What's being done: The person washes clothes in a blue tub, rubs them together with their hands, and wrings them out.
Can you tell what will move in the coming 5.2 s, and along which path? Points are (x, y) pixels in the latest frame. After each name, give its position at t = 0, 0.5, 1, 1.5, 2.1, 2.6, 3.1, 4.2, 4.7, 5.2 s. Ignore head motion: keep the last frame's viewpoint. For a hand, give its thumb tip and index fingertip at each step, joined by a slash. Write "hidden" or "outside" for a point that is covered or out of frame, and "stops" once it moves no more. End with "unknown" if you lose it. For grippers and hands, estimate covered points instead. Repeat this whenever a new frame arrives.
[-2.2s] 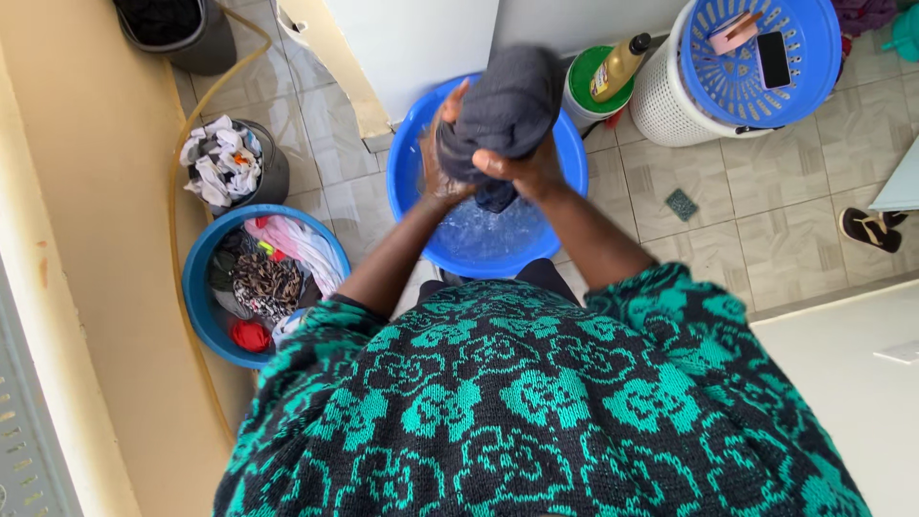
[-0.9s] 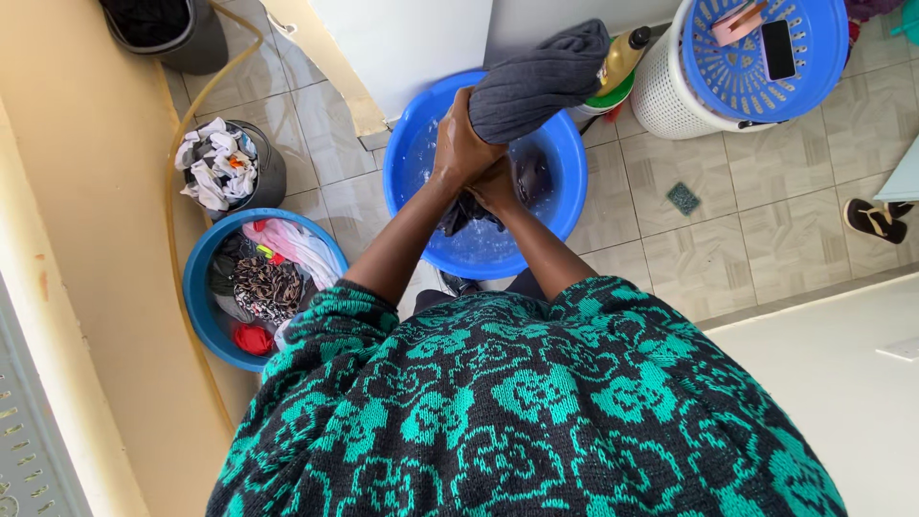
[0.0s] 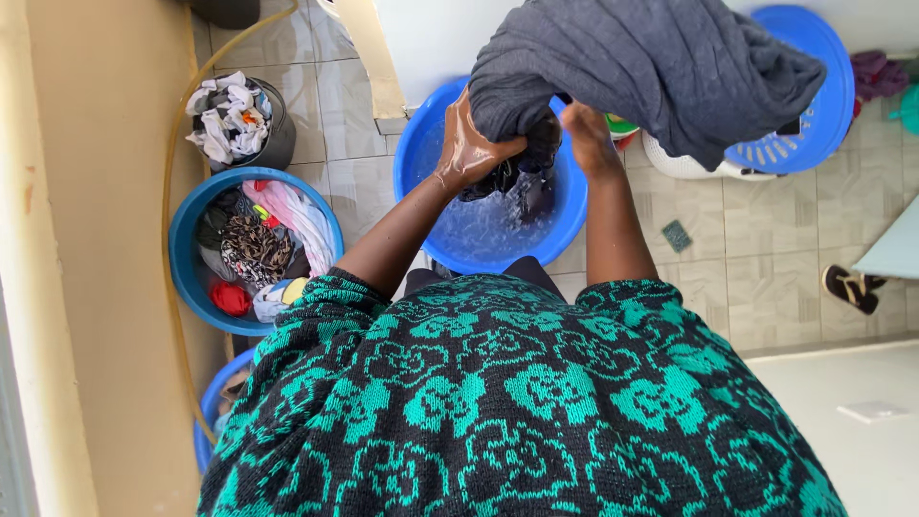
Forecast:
dark grey garment: (617, 72) (651, 36) (602, 118) (442, 199) (282, 409) (250, 465) (285, 462) (329, 393) (331, 412) (333, 430)
left hand: (524, 137)/(500, 77) (577, 116)/(532, 67) (571, 142)/(519, 110) (432, 249)/(393, 228) (285, 451)/(261, 466) outside (310, 447)/(307, 492) (318, 415)/(326, 428) unknown
right hand: (576, 109)/(562, 79) (576, 105)/(531, 101) (546, 113)/(512, 113) (437, 164)/(417, 167) (302, 386)/(305, 395) (255, 410)/(261, 413) (289, 409)/(284, 424) (306, 410)/(304, 398) (307, 410)/(296, 424) (323, 360)/(320, 362)

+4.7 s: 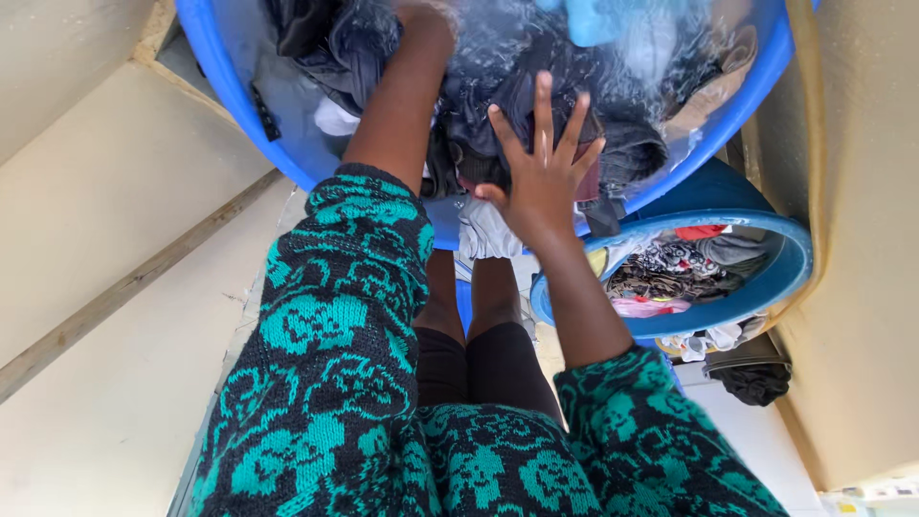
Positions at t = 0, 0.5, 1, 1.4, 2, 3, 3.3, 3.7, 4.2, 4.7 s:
dark grey garment: (437, 62) (402, 30) stops
yellowish hose: (818, 158) (818, 158) (818, 158) (818, 158) (818, 158) (818, 158) (813, 201) (726, 354) outside outside
small light grey cloth: (488, 230) (488, 230) (520, 204) (518, 201) (548, 210) stops
right hand: (481, 180)/(492, 109) (518, 96)/(524, 68) (535, 82)/(542, 51) (539, 86)/(551, 51) (500, 117)/(523, 86) (714, 60)/(697, 41) (813, 33)/(773, 19) (755, 397)/(755, 377) outside outside

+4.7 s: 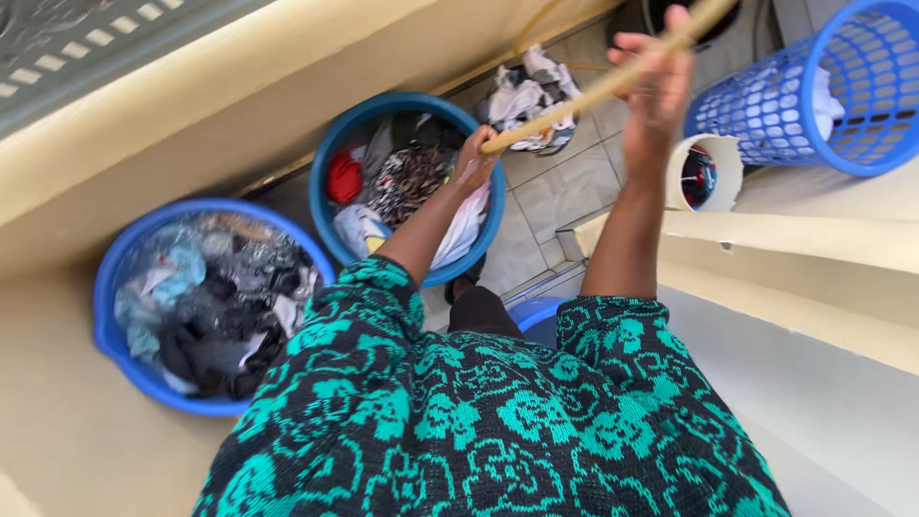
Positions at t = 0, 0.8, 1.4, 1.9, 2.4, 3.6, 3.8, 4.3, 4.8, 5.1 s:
yellowish hose: (603, 89) (501, 236) stops
left hand: (507, 145)/(495, 147) (568, 246)/(565, 216) (527, 388)/(561, 396) (555, 433)/(585, 430) (588, 475)/(590, 450) outside outside outside outside (615, 509)/(617, 503)
right hand: (644, 82)/(659, 29) (552, 262)/(557, 252) (528, 427)/(559, 432) outside outside outside outside outside outside outside

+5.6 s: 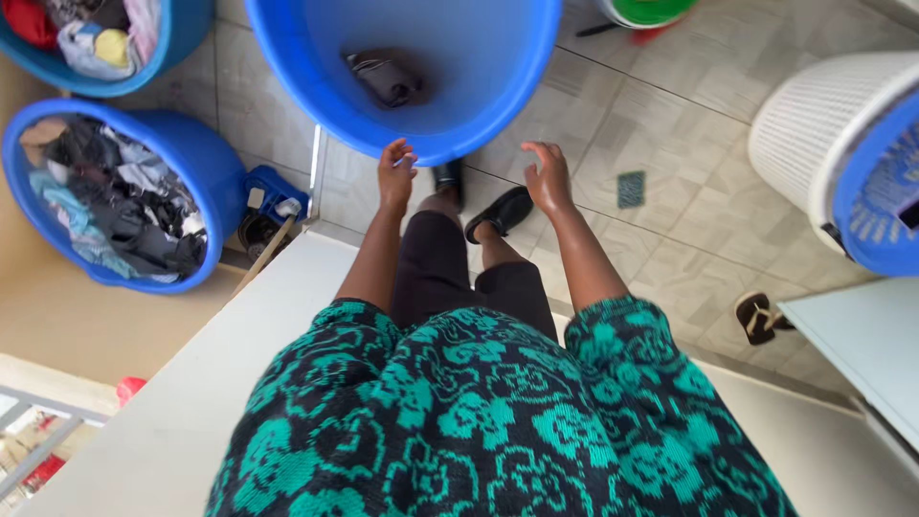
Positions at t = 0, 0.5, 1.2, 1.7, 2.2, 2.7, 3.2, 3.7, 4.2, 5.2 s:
dark brown garment: (385, 78) (385, 78) (381, 65) (393, 61) (412, 71) (407, 85) (353, 74) (235, 56) (127, 94) outside
left hand: (412, 154)/(405, 141) (378, 129)/(367, 118) (385, 101)/(392, 100) (384, 81)/(385, 84) (403, 85)/(403, 101) (403, 110)/(394, 96) (375, 118)/(372, 87) (334, 139)/(307, 38) outside outside
right hand: (528, 169)/(521, 149) (415, 111)/(388, 86) (381, 82)/(387, 98) (373, 89)/(380, 80) (447, 72)/(450, 72) (420, 89)/(425, 74) (375, 125)/(374, 112) (147, 94)/(136, 66) (249, 259)/(249, 192) outside

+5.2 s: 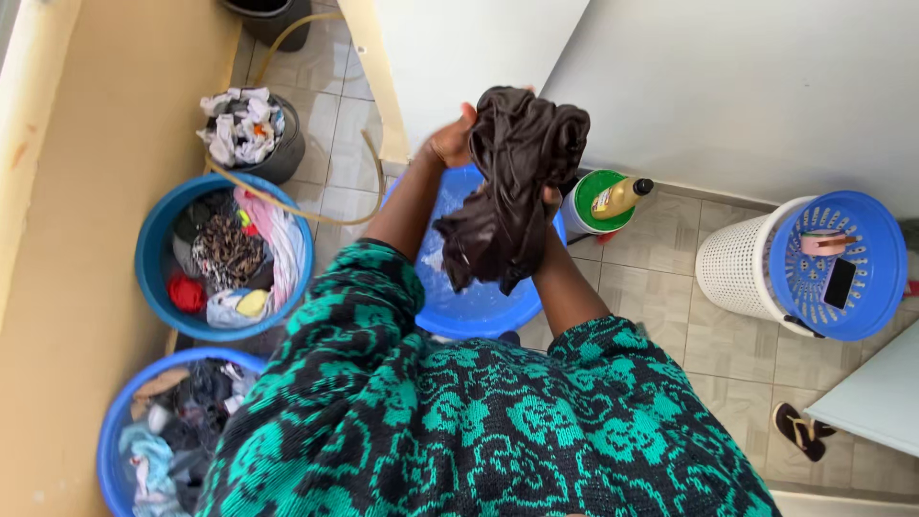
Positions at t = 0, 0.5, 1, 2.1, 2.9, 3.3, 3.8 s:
dark brown garment: (510, 180) (489, 205) (471, 224) (511, 124) (469, 131) (528, 156) (421, 202)
left hand: (466, 106)/(530, 87) (523, 119)/(523, 131) (506, 175)/(506, 155) (508, 190)/(507, 147) (492, 185)/(475, 148) (500, 208)/(474, 174) (422, 259)/(371, 251)
right hand: (541, 181)/(497, 145) (509, 170)/(473, 157) (459, 210)/(469, 194) (529, 173)/(521, 120) (531, 172)/(491, 154) (493, 182)/(464, 175) (427, 239)/(413, 240)

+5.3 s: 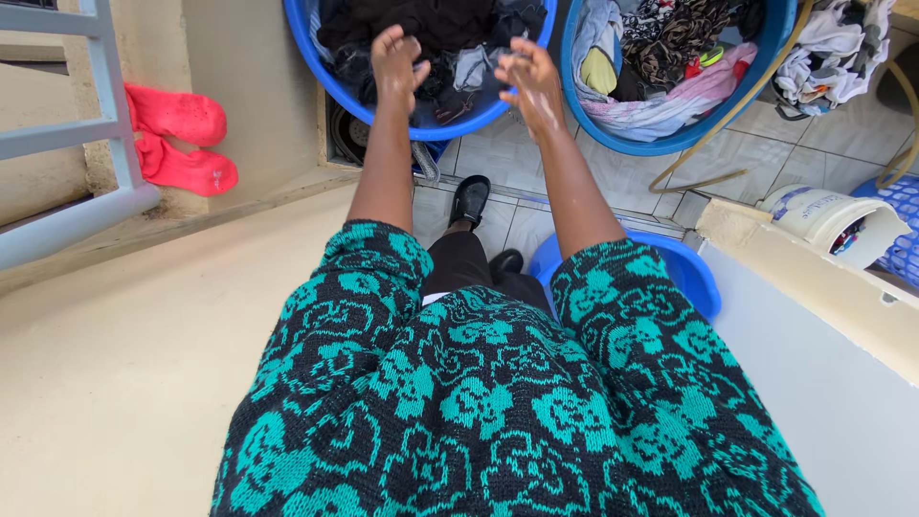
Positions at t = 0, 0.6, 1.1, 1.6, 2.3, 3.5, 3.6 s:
dark brown garment: (416, 26) (416, 26) outside outside (372, 6) outside outside
left hand: (414, 44)/(401, 33) (456, 128)/(441, 99) (447, 48)/outside (453, 19)/outside (436, 19)/(425, 5) (605, 126)/(590, 129) (608, 129)/(598, 138)
right hand: (509, 65)/(515, 46) (521, 174)/(514, 166) (469, 50)/(459, 20) (464, 26)/outside (552, 47)/(558, 33) (647, 127)/(659, 125) (647, 129)/(660, 130)

